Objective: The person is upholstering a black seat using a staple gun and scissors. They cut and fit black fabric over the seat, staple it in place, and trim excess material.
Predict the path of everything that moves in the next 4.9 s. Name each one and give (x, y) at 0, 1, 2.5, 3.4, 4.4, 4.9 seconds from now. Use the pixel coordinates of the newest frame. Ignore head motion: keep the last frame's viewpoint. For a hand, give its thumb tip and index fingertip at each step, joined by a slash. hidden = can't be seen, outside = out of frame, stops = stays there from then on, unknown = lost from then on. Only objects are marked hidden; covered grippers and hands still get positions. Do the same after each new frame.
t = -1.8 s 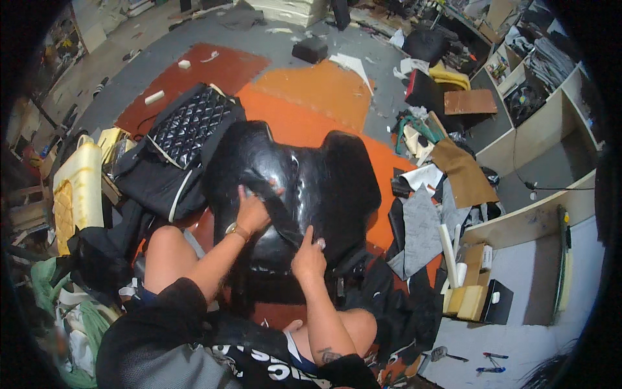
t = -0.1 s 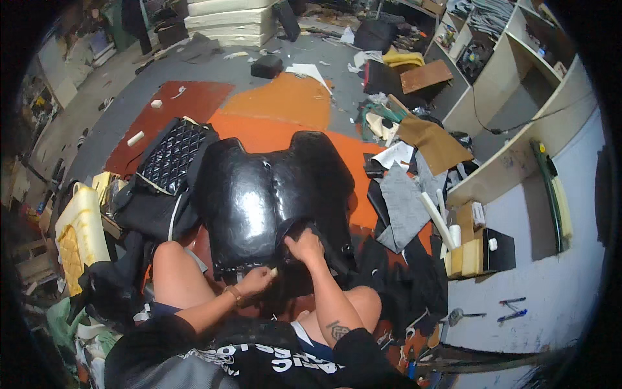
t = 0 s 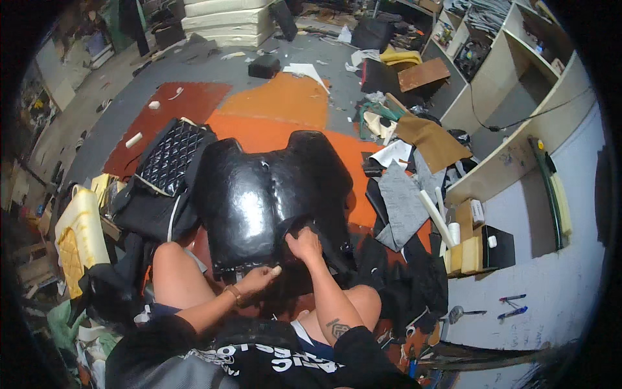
black leather strip: (285, 239) (284, 215) (289, 213) (282, 219) stops
left hand: (278, 271)/(276, 278) (259, 208)/(255, 198) (274, 178)/(273, 169) (275, 194)/(277, 180) (287, 194)/(282, 180) (282, 193)/(272, 182)
right hand: (286, 235)/(302, 233) (286, 227)/(290, 213) (291, 224)/(291, 217) (280, 242)/(293, 237) (290, 228)/(294, 231) (289, 238)/(295, 240)

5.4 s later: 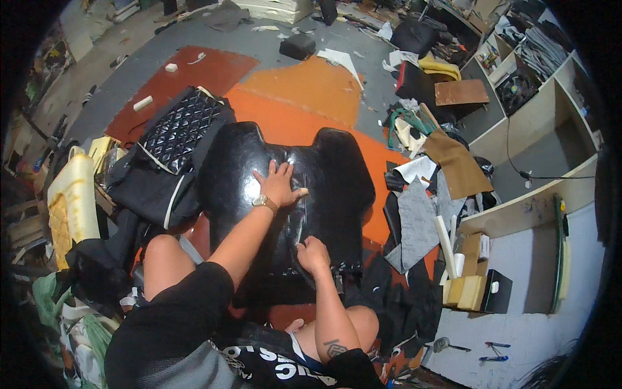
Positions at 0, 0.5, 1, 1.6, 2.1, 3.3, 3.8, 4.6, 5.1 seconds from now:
left hand: (305, 192)/(290, 166) (302, 186)/(293, 165) (304, 201)/(302, 183) (299, 196)/(301, 179) (302, 200)/(300, 181) (297, 203)/(292, 183) stops
right hand: (299, 245)/(305, 244) (298, 242)/(304, 243) (294, 239)/(301, 237) (291, 233)/(295, 228) (291, 234)/(297, 228) (293, 181)/(287, 164) (291, 178)/(295, 164) (295, 183)/(294, 169) (299, 180)/(303, 185)

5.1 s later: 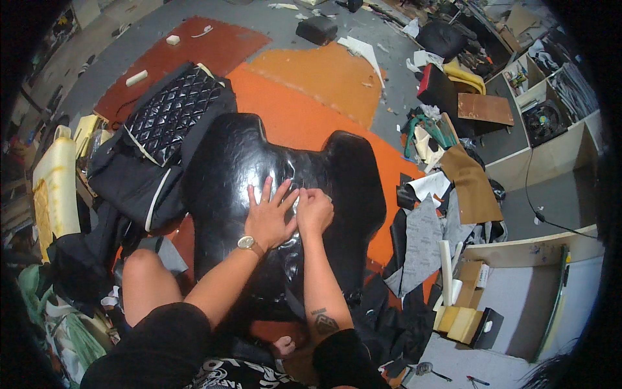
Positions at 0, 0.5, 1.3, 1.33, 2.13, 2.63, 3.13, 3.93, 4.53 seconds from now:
black leather strip: (290, 253) (290, 248) (290, 242) (290, 243) (308, 250) (310, 254) stops
yellow pneumatic staple gun: hidden hidden hidden hidden (428, 311) (317, 188) (311, 183) (305, 185) (307, 189)
right hand: (303, 190)/(307, 195) (327, 207)/(324, 202) (339, 352)/(345, 351) (338, 354)/(345, 352) (450, 297)/(429, 306) (322, 189)/(319, 194) (313, 184)/(312, 194) (309, 185)/(308, 195) (310, 190)/(311, 200)

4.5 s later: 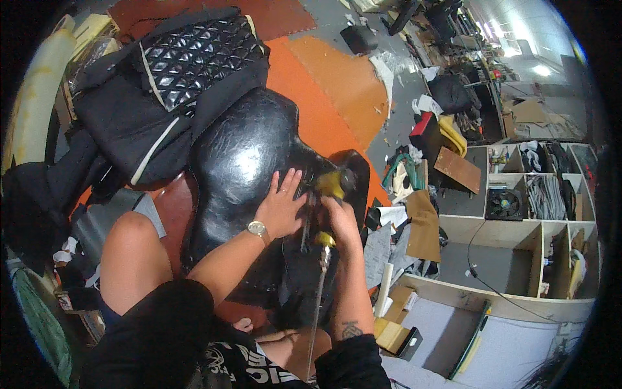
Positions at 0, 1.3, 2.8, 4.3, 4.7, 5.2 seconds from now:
black leather strip: (293, 248) (275, 225) (274, 231) (273, 237) (271, 232) (268, 224)
yellow pneumatic staple gun: (329, 199) hidden (282, 354) (282, 354) (282, 354) (276, 345)
left hand: (304, 214)/(306, 194) (257, 297)/(254, 270) (239, 306)/(226, 298) (247, 286)/(234, 293) (249, 282)/(232, 284) (245, 276)/(226, 276)

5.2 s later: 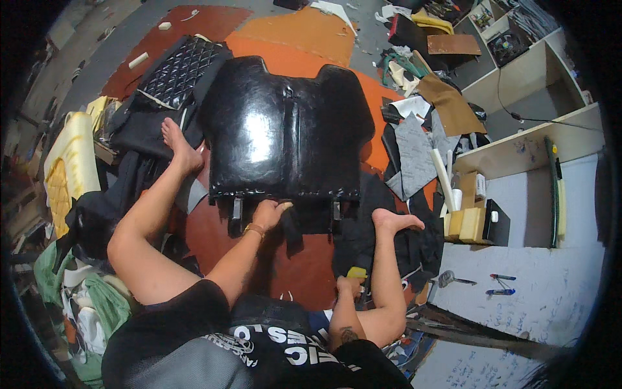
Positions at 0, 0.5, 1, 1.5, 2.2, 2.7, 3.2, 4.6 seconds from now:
black leather strip: (291, 151) (298, 154) stops
yellow pneumatic staple gun: (355, 279) (364, 269) (313, 233) (308, 227) (300, 231) (295, 226) (289, 225) (297, 228)
left hand: (291, 205)/(277, 215) (296, 209)/(285, 218) (290, 210)/(285, 217) (290, 213)/(284, 220) (290, 212)/(285, 219) (287, 216)/(285, 220) (287, 218)/(284, 224) (289, 212)/(284, 218)
right hand: (339, 279)/(362, 280) (356, 266)/(366, 263) (305, 234)/(312, 228) (300, 230)/(306, 229) (291, 231)/(297, 231) (284, 228)/(287, 234) (280, 229)/(285, 235) (286, 229)/(288, 237)

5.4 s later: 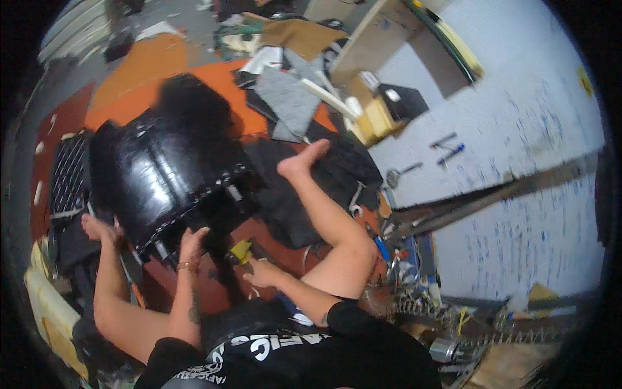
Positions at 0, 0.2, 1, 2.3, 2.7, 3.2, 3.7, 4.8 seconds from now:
black-handled scissors: hidden hidden hidden (232, 189) (224, 191) (225, 190) (227, 190) (215, 197)
left hand: (207, 228)/(203, 226) (196, 210)/(201, 214) (184, 214)/(190, 215) (206, 214)/(218, 218) stops
right hand: (247, 273)/(251, 258) (344, 213)/(340, 209) (313, 248)/(325, 242) (242, 194)/(249, 188) (234, 195)/(242, 188) (234, 195)/(241, 188) (237, 195)/(241, 190) (220, 201)/(235, 191)

